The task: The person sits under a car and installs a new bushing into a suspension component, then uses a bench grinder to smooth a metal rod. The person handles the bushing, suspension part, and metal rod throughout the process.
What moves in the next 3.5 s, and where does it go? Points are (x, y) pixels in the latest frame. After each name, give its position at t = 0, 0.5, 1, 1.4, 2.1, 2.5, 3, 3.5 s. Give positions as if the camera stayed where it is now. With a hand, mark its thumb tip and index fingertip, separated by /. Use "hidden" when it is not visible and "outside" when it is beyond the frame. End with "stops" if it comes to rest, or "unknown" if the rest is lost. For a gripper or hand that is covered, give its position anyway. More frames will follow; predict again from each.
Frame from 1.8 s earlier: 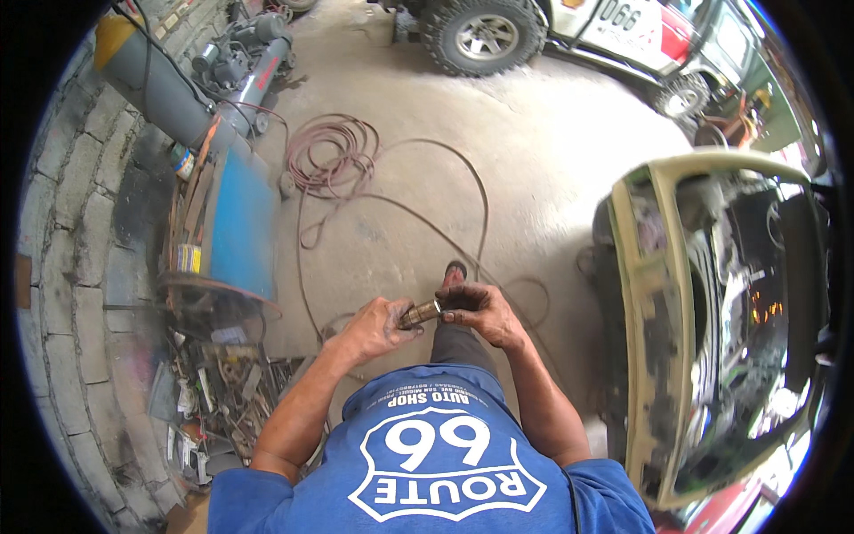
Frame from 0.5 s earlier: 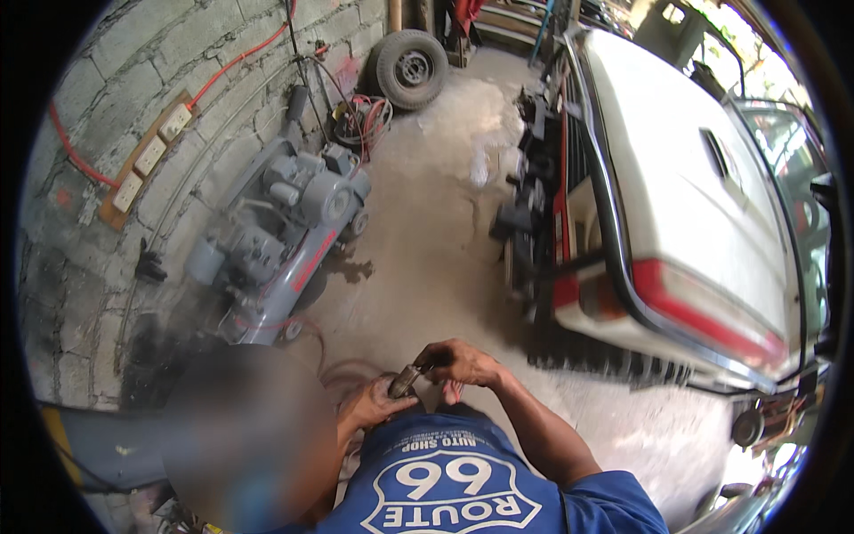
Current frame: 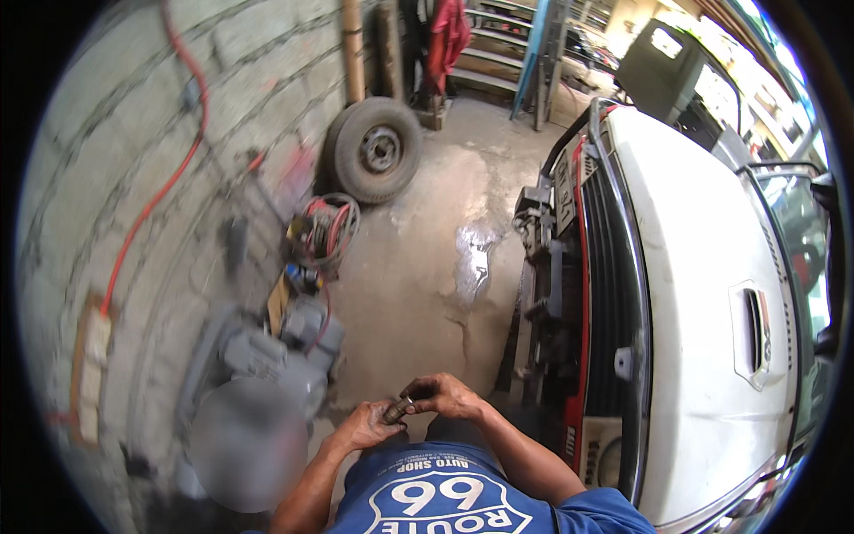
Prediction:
cylindrical metal bushing: (396, 410) (412, 210) (412, 143) (467, 103) (530, 86) (546, 81) (561, 77) (561, 64)
left hand: (404, 429)/(398, 415) (416, 220)/(405, 217) (415, 148)/(406, 147) (471, 106)/(463, 105) (533, 87)/(528, 86) (558, 85)/(554, 85) (563, 77)/(560, 77) (566, 66)/(562, 65)
right hand: (409, 412)/(405, 397) (446, 188)/(445, 193) (529, 149)/(534, 156) (566, 128)/(570, 135) (580, 157)/(580, 159) (616, 117)/(616, 120) (598, 72)/(599, 75) (611, 71)/(613, 74)

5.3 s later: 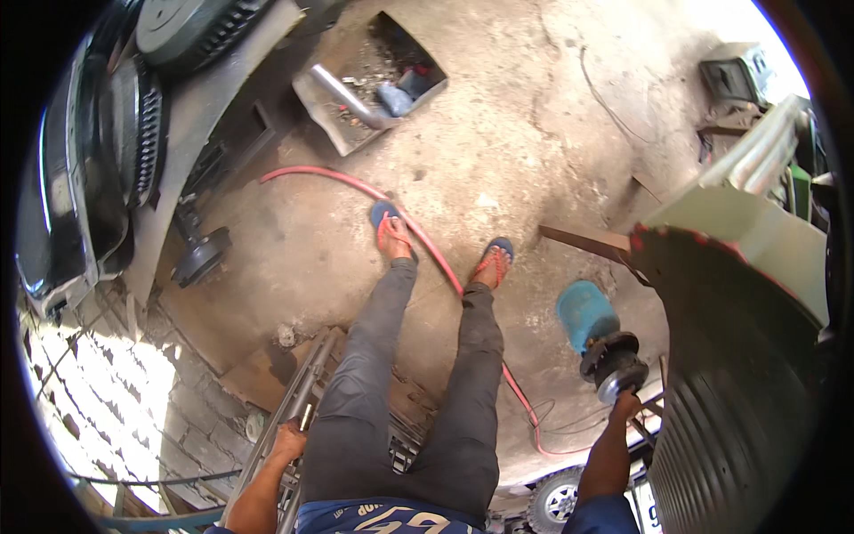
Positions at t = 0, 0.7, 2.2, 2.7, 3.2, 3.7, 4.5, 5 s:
cylindrical metal bushing: (306, 418) (312, 397) hidden (284, 407) (291, 408) (299, 408) (250, 269) (401, 286)
round silver pot lid: (621, 383) hidden (583, 430) (619, 382) (619, 379) stops
left hand: (307, 430)/(298, 428) (314, 409)/(307, 411) (290, 412)/(281, 403) (286, 419)/(279, 412) (293, 420)/(285, 414) (310, 423)/(299, 421) (253, 298)/(239, 287) (375, 302)/(380, 280)
right hand: (631, 383)/(625, 401) (635, 360)/(632, 365) (589, 438)/(585, 446) (622, 392)/(623, 400) (623, 389)/(622, 397) (627, 386)/(631, 390) (452, 439)/(446, 433) (385, 454)/(374, 450)

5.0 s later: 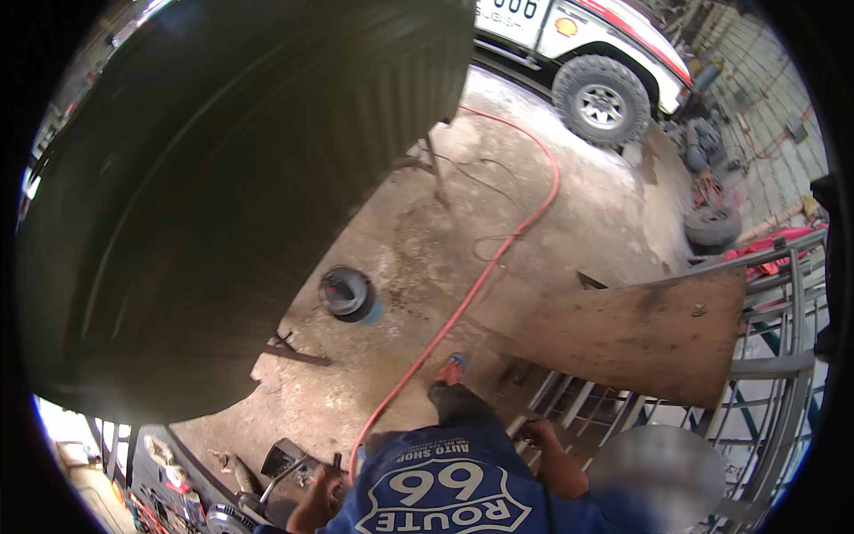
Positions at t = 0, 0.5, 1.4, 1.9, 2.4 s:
cylindrical metal bushing: (335, 463) (452, 212) (465, 126) (436, 81) (415, 52)
left hand: (345, 475)/(336, 473) (462, 225)/(447, 221) (476, 127)/(466, 138) (469, 115)/(461, 121) (424, 51)/(422, 54)
right hand: (520, 427)/(523, 435) (562, 305)/(561, 309) (602, 155)/(601, 159) (546, 73)/(546, 75) (488, 43)/(489, 46)

